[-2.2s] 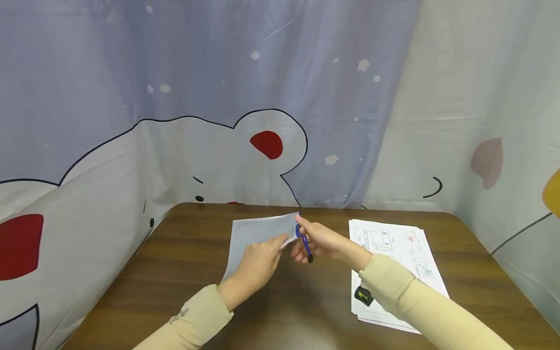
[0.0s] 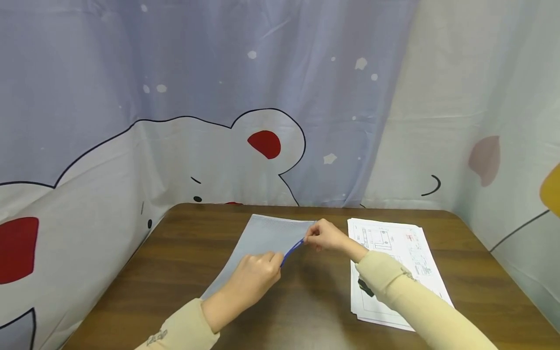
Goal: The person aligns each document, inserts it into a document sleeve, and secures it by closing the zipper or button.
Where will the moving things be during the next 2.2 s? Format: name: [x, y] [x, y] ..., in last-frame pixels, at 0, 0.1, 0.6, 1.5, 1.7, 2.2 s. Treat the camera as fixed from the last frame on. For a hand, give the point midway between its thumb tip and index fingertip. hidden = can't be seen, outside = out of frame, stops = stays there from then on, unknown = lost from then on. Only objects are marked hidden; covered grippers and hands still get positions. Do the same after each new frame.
translucent mesh document sleeve with blue zipper: [257, 252] [258, 252] [267, 262] [275, 263] [279, 266] [275, 272]
left hand: [272, 263] [271, 265] [276, 287] [286, 294] [293, 304] [296, 302]
right hand: [304, 241] [305, 240] [316, 230] [323, 212] [326, 209] [314, 212]

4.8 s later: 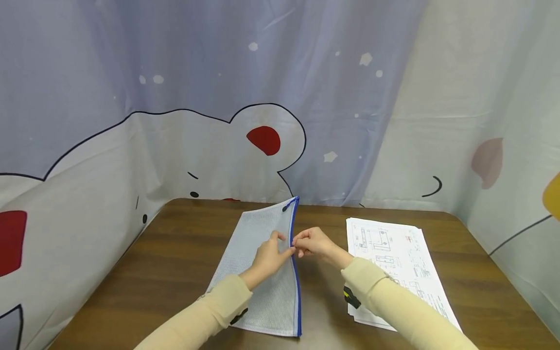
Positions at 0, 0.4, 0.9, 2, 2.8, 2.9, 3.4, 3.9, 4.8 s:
left hand: [287, 243] [280, 244] [282, 239] [292, 245] [294, 254] [294, 255] [326, 249] [353, 260] [345, 248]
right hand: [291, 244] [299, 246] [294, 248] [296, 259] [380, 230] [394, 235] [421, 260] stops

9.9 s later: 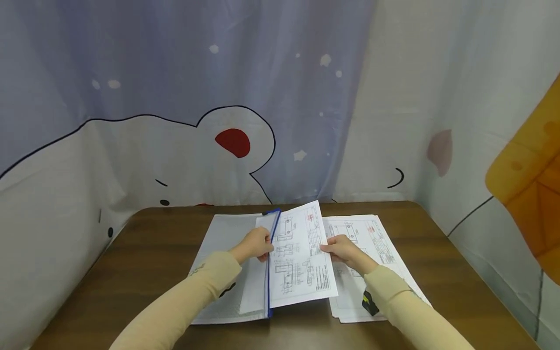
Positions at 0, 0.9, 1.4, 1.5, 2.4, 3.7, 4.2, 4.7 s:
translucent mesh document sleeve with blue zipper: [235, 263] [242, 261] [248, 260] [253, 260] [241, 261] stops
white technical drawing sheet: [286, 256] [263, 258] [257, 259] [255, 260] [240, 260] stops
left hand: [266, 247] [275, 244] [280, 242] [283, 242] [275, 248] [321, 252] [321, 250] [322, 256]
right hand: [316, 247] [290, 250] [286, 250] [287, 249] [304, 246] [387, 252] stops

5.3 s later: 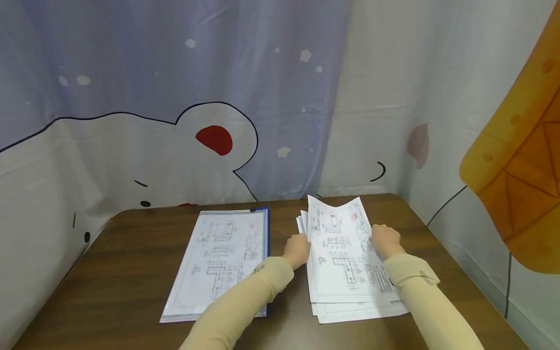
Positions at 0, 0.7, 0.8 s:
white technical drawing sheet: [346, 252] [339, 243] [334, 241]
right hand: [368, 236] [361, 228] [358, 227]

